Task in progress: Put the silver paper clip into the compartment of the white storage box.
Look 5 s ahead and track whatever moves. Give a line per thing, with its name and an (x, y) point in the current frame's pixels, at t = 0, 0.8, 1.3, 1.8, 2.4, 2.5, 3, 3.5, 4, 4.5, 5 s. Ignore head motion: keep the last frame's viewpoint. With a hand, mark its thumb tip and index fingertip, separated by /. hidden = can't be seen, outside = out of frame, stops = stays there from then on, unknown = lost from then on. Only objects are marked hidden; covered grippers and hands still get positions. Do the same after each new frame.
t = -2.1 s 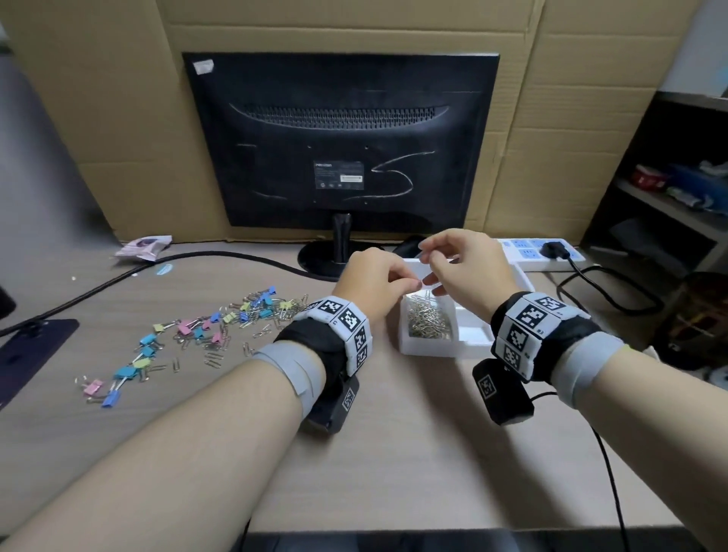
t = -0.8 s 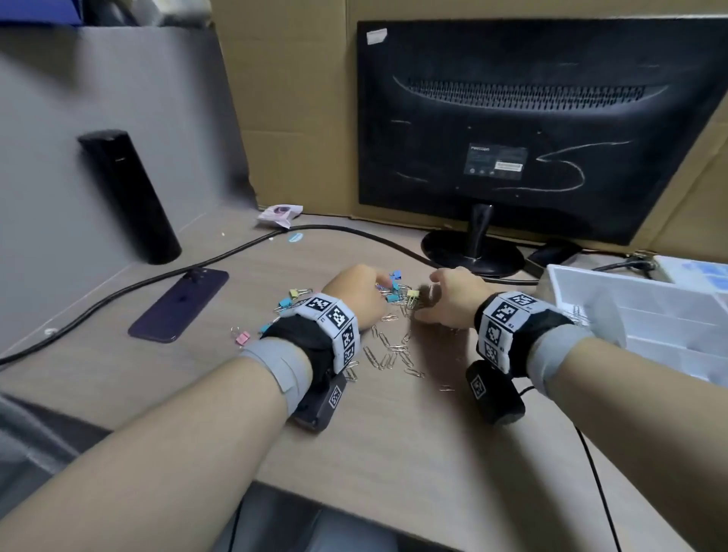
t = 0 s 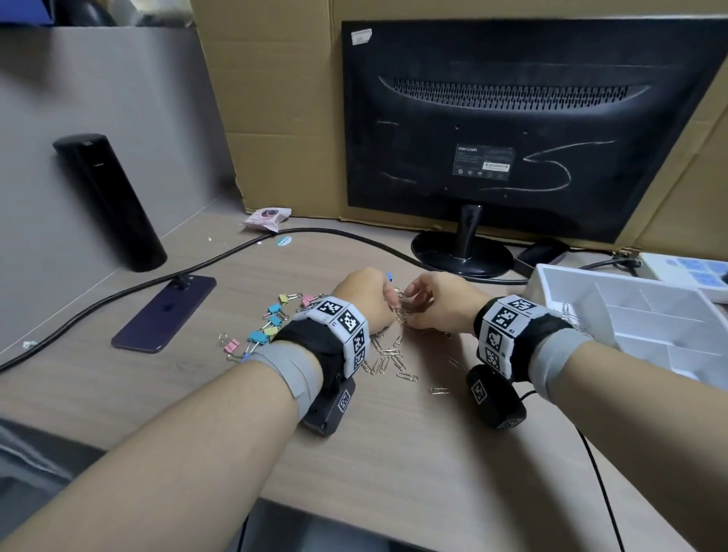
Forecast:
bunch of silver paper clips: hidden (346, 344) (360, 346) (368, 347) (417, 324) (417, 324) (428, 317) (568, 304) (565, 316) hidden hidden
bunch of silver paper clips: hidden hidden hidden hidden (400, 356) (400, 357) (403, 352) (527, 294) (567, 290) (613, 312) (589, 327)
left hand: (385, 309)/(396, 311) (255, 323)/(258, 319) (350, 400)/(341, 325) (361, 382)/(359, 332) (397, 370)/(390, 355) (396, 367)/(384, 353) (401, 354)/(384, 350) (521, 304)/(504, 313) (568, 300)/(556, 302) (615, 326)/(600, 321) (620, 345)/(601, 316)
right hand: (411, 321)/(409, 302) (359, 344)/(360, 337) (362, 382)/(354, 345) (374, 349)/(376, 347) (423, 330)/(427, 338) (423, 333)/(427, 338) (435, 322)/(438, 326) (571, 296)/(573, 305) (573, 312)/(577, 325) (656, 299)/(635, 290) (659, 288)/(638, 278)

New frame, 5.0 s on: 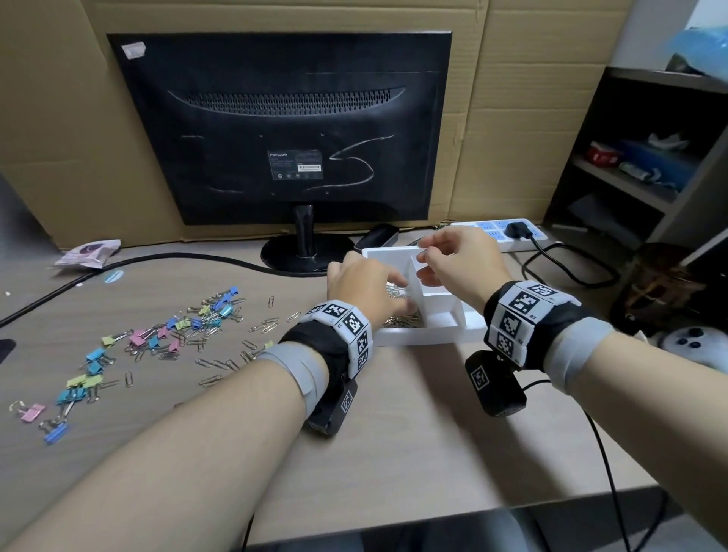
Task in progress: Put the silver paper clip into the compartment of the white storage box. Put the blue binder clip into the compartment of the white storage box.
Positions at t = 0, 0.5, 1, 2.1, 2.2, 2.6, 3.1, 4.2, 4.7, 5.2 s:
left hand: (419, 304)/(406, 284) (292, 286)/(287, 294) (158, 347)/(156, 341) (77, 363)/(89, 360) (73, 362)/(89, 358) (46, 386)/(54, 388) (125, 344)/(144, 323) (132, 364)/(126, 358) (120, 373)/(130, 347) (20, 378)/(42, 369)
right hand: (435, 252)/(421, 247) (325, 248)/(314, 243) (213, 318)/(205, 319) (202, 323)/(227, 324) (206, 321)/(227, 324) (225, 320)/(229, 317) (221, 319)/(223, 320) (195, 320)/(179, 318) (188, 320)/(190, 315) (82, 379)/(99, 363)

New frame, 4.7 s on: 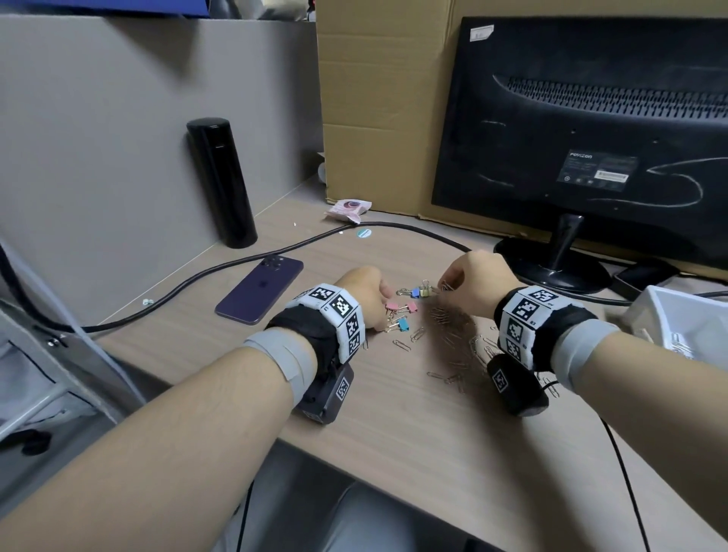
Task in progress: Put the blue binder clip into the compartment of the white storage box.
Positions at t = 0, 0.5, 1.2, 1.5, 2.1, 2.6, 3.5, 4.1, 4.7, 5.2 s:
left hand: (382, 322)/(390, 301) (323, 297)/(334, 296) (311, 306)/(333, 306) (380, 325)/(380, 310) (318, 295)/(324, 307) (326, 295)/(335, 303) (316, 298)/(341, 304) (316, 299)/(328, 309) (312, 299)/(332, 304) (355, 302)/(353, 308)
right hand: (440, 296)/(442, 292) (369, 317)/(380, 309) (383, 308)/(383, 307) (391, 319)/(397, 311) (355, 312)/(371, 306) (373, 314)/(378, 315) (355, 317)/(372, 316) (357, 304)/(353, 301) (361, 313)/(363, 314) (397, 305)/(411, 308)

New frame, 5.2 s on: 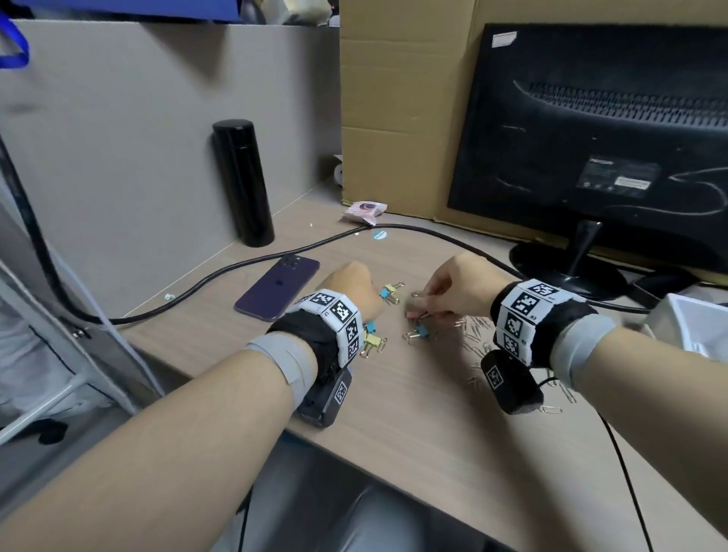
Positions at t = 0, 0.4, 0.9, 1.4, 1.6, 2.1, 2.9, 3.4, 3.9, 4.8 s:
left hand: (372, 302)/(370, 308) (388, 303)/(371, 300) (364, 293)/(354, 294) (357, 297)/(353, 301) (348, 292)/(361, 279) (351, 294)/(365, 300) (387, 331)/(375, 330) (374, 333)/(374, 326) (402, 313)/(411, 315) (421, 305)/(409, 311)
right hand: (414, 306)/(428, 309) (407, 331)/(411, 313) (384, 301)/(403, 297) (399, 300)/(404, 297) (396, 306)/(402, 302) (377, 306)/(390, 297) (423, 336)/(426, 342) (419, 343)/(422, 351) (459, 318)/(460, 311) (436, 321)/(452, 318)

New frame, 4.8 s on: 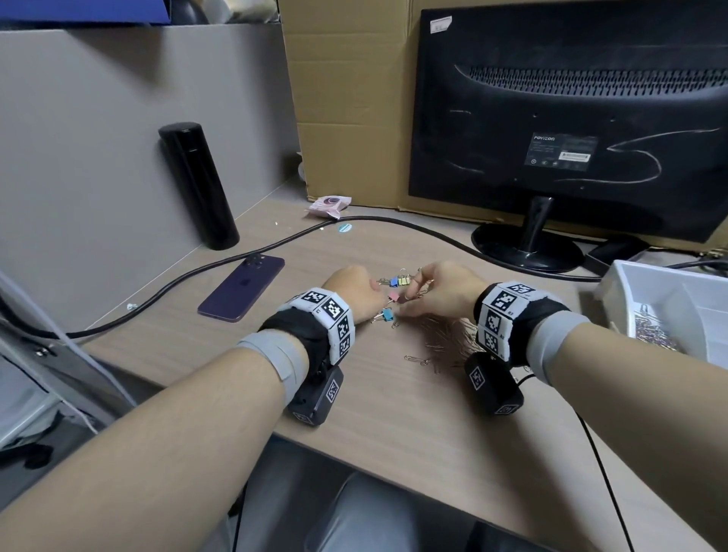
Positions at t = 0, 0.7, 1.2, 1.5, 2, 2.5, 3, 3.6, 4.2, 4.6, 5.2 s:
left hand: (381, 293)/(371, 299) (356, 300)/(373, 300) (390, 305)/(384, 309) (384, 307)/(379, 309) (365, 302)/(376, 309) (382, 310)/(366, 311) (388, 277)/(381, 301) (422, 302)/(435, 321) (431, 289)/(434, 312) (407, 311)/(433, 316) (445, 360)/(421, 316)
right hand: (396, 307)/(413, 303) (404, 306)/(415, 314) (445, 296)/(457, 306) (484, 298)/(459, 306) (428, 292)/(429, 292) (411, 311)/(421, 295) (433, 311)/(443, 314) (487, 285)/(493, 285) (485, 271)/(485, 288) (489, 278)/(506, 277) (452, 367)/(465, 306)

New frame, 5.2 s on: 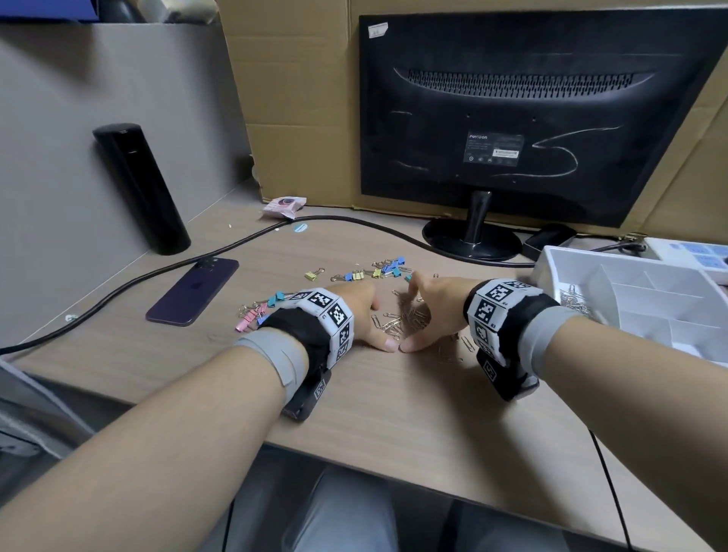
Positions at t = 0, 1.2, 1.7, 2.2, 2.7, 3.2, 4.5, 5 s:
bunch of silver paper clips: (414, 320) (482, 257) (605, 285) (591, 287) hidden hidden hidden hidden
bunch of silver paper clips: (391, 326) (436, 292) (565, 274) (557, 278) (602, 287) hidden hidden hidden
yellow binder clip: hidden hidden hidden hidden hidden hidden (428, 332) (454, 312)
left hand: (397, 347)/(374, 308) (448, 291)/(433, 292) (577, 272)/(566, 272) (573, 263)/(562, 265) (617, 269)/(604, 269) (581, 276)/(611, 263) (409, 321)/(411, 311) (437, 319)/(426, 314)
right hand: (402, 353)/(415, 296) (480, 248)/(481, 261) (610, 257)/(611, 266) (591, 261)/(583, 274) (638, 267)/(646, 257) (673, 273)/(664, 253) (445, 326)/(450, 321) (458, 306)/(461, 313)

